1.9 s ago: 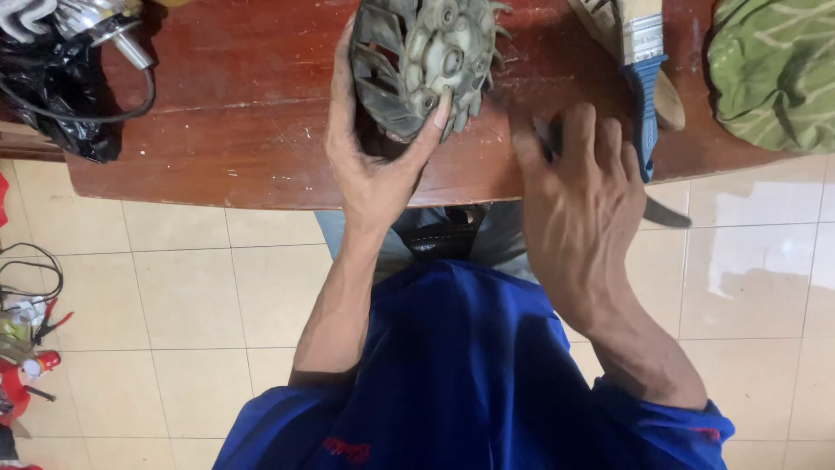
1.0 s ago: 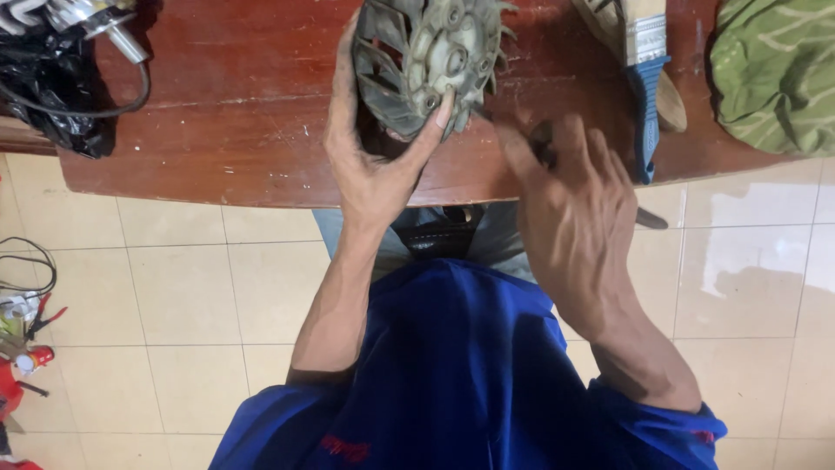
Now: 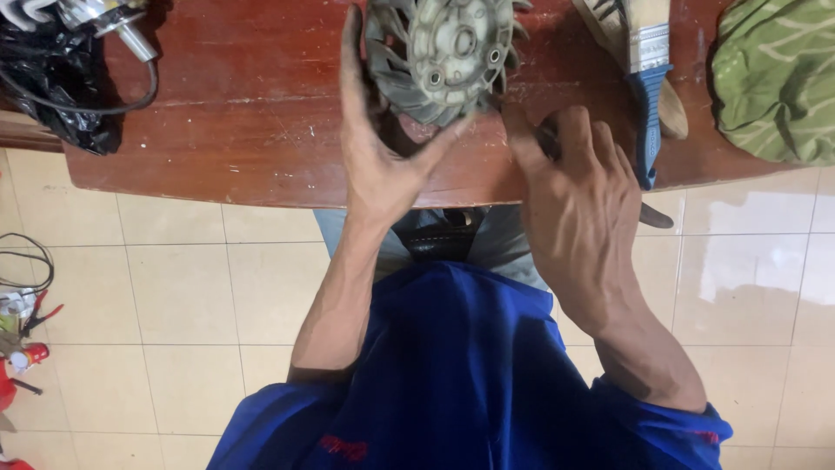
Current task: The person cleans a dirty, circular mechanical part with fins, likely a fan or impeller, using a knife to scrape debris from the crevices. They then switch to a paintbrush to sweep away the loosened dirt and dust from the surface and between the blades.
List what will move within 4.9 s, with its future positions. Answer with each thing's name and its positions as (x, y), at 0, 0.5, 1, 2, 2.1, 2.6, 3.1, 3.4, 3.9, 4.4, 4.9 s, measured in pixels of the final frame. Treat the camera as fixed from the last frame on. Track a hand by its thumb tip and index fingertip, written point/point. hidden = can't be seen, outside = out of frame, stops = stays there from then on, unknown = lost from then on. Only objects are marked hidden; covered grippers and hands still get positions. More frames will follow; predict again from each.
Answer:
grey finned impeller: (441, 52) (436, 69) (446, 71) (449, 69) (454, 72) (443, 72) (435, 80) stops
dark metal knife: (548, 141) (533, 165) (530, 171) (515, 173) (527, 166) stops
left hand: (472, 119)/(347, 22) (434, 115)/(361, 38) (445, 124)/(376, 42) (456, 130)/(380, 45) (475, 156)/(386, 50) (480, 149)/(373, 43) (487, 146)/(359, 41) (488, 145)/(355, 39) stops
right hand: (560, 148)/(513, 99) (539, 170)/(490, 128) (538, 168)/(492, 124) (525, 173)/(492, 125) (529, 168)/(509, 117) (541, 176)/(504, 121) (537, 180)/(507, 122) (543, 185)/(508, 122) (537, 184)/(506, 119) (548, 174)/(506, 118) (545, 175)/(508, 121)

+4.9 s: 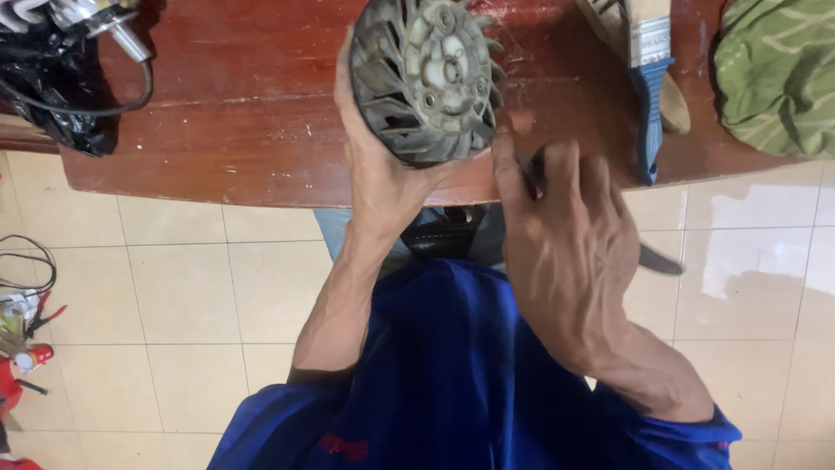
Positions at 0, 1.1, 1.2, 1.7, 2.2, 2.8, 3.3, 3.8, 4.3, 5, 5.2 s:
dark metal knife: (530, 168) (536, 158) (533, 157) (526, 162) (547, 154) (541, 162) (540, 161) (535, 162) (538, 160) (536, 165) (538, 166)
right hand: (543, 176)/(504, 121) (530, 146)/(513, 112) (552, 148)/(506, 109) (543, 166)/(507, 119) (549, 159)/(517, 113) (551, 151)/(513, 119) (553, 153)/(518, 114) (551, 161)/(506, 119) (556, 155)/(511, 111) (544, 166)/(514, 124) (548, 172)/(512, 117)

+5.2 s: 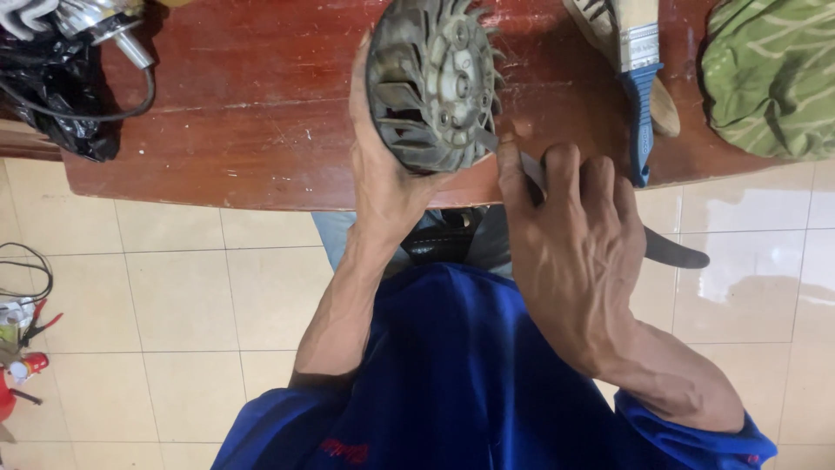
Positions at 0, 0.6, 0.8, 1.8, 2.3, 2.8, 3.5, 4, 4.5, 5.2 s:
grey finned impeller: (432, 84) (440, 86) (441, 86) (440, 86) (436, 83) (435, 83) (440, 85) (443, 83) (448, 81) (457, 78)
dark metal knife: (534, 171) (537, 172) (536, 172) (538, 174) (537, 169) (540, 172) (544, 176) stops
left hand: (480, 153)/(357, 51) (481, 150)/(367, 49) (483, 152)/(367, 53) (483, 152)/(370, 52) (483, 153)/(360, 47) (490, 150)/(360, 40) (490, 153)/(360, 48) (486, 153)/(369, 51) (476, 150)/(376, 57) (491, 180)/(379, 44)
right hand: (543, 177)/(508, 124) (547, 171)/(516, 133) (551, 176)/(518, 133) (540, 177)/(517, 135) (553, 170)/(512, 126) (538, 171)/(516, 124) (558, 181)/(515, 143) (551, 197)/(511, 133) (551, 195)/(514, 136) (545, 197)/(509, 142)

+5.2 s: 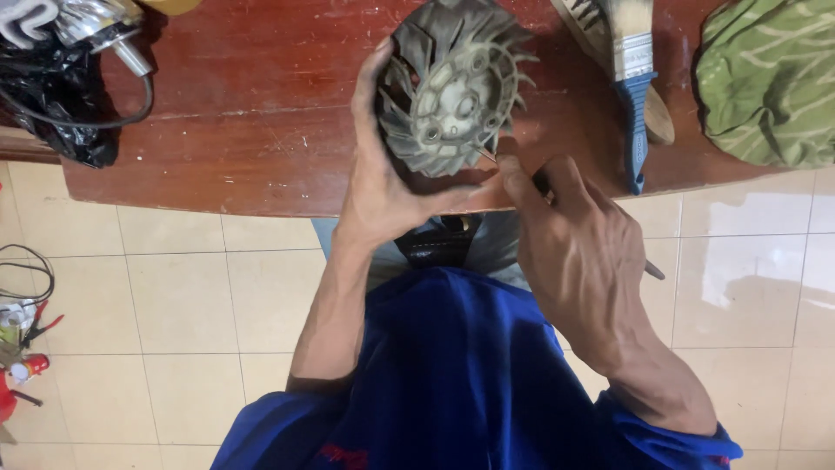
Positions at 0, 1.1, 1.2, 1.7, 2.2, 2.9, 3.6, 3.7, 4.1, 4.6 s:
grey finned impeller: (451, 89) (449, 90) (448, 92) (447, 101) (447, 104) (442, 92) (419, 106) (417, 104) (434, 93) (411, 118)
dark metal knife: (543, 188) (550, 186) (543, 194) (549, 206) (555, 201) (542, 193) (533, 182) (543, 182) (549, 178) (556, 192)
left hand: (486, 188)/(375, 57) (456, 154)/(380, 107) (454, 152)/(369, 100) (457, 164)/(377, 76) (456, 169)/(374, 83) (455, 154)/(371, 68) (396, 111)/(372, 66) (381, 119)/(336, 74) (405, 130)/(371, 62) (425, 178)/(366, 98)
right hand: (539, 204)/(504, 150) (560, 200)/(521, 155) (540, 217)/(510, 158) (542, 217)/(521, 170) (545, 211)/(524, 175) (536, 212)/(510, 147) (536, 200)/(498, 144) (542, 189)/(505, 143) (547, 185)/(516, 128) (563, 198)/(519, 140)

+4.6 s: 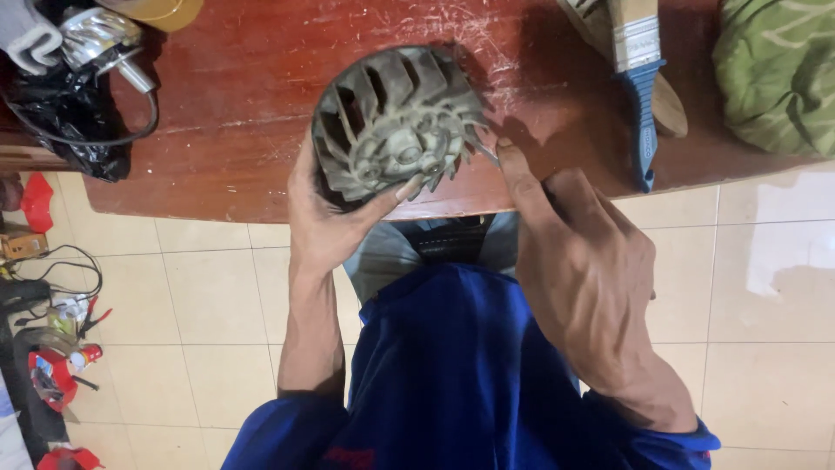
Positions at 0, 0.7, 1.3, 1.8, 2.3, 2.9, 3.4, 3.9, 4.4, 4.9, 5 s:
grey finned impeller: (398, 124) (411, 141) (415, 148) (404, 136) (407, 139) (393, 134) (393, 129) (402, 127) (411, 132) stops
dark metal knife: (548, 196) (539, 200) (544, 200) (536, 194) (532, 195) (484, 152) (485, 126) (480, 145) (478, 130) (521, 183) (511, 186)
left hand: (415, 184)/(351, 105) (427, 186)/(368, 130) (427, 191)/(370, 143) (419, 183)/(350, 116) (421, 183)/(362, 116) (418, 181)/(353, 116) (415, 173)/(317, 68) (421, 170)/(341, 102) (433, 174)/(355, 110) stops
right hand: (557, 202)/(507, 143) (531, 208)/(506, 131) (536, 200)/(506, 127) (532, 198)/(498, 144) (531, 197)/(490, 159) (501, 181)/(489, 128) (500, 151)/(485, 98) (509, 184)/(482, 123) (513, 184)/(500, 119) (523, 175)/(482, 114) (518, 192)/(475, 117)

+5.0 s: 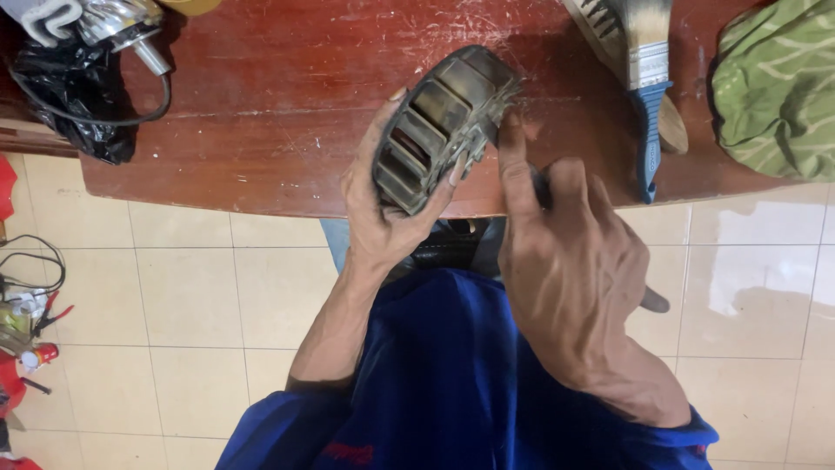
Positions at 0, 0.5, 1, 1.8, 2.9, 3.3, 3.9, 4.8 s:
grey finned impeller: (445, 128) (445, 128) (445, 127) (452, 130) (465, 92) (453, 117) (443, 122) (443, 121)
dark metal knife: (540, 185) (550, 178) (550, 178) (512, 131) (580, 116) (566, 143) (548, 146) (545, 147)
left hand: (460, 172)/(391, 104) (457, 173)/(393, 104) (461, 169)/(394, 102) (464, 172)/(404, 106) (498, 167)/(416, 58) (464, 164)/(403, 87) (456, 167)/(395, 88) (454, 162)/(394, 87)
right hand: (543, 192)/(514, 117) (540, 191)/(522, 113) (522, 175)/(518, 112) (574, 181)/(522, 130) (562, 114)/(548, 57) (551, 149)/(531, 94) (546, 144)/(528, 90) (516, 125)/(550, 129)

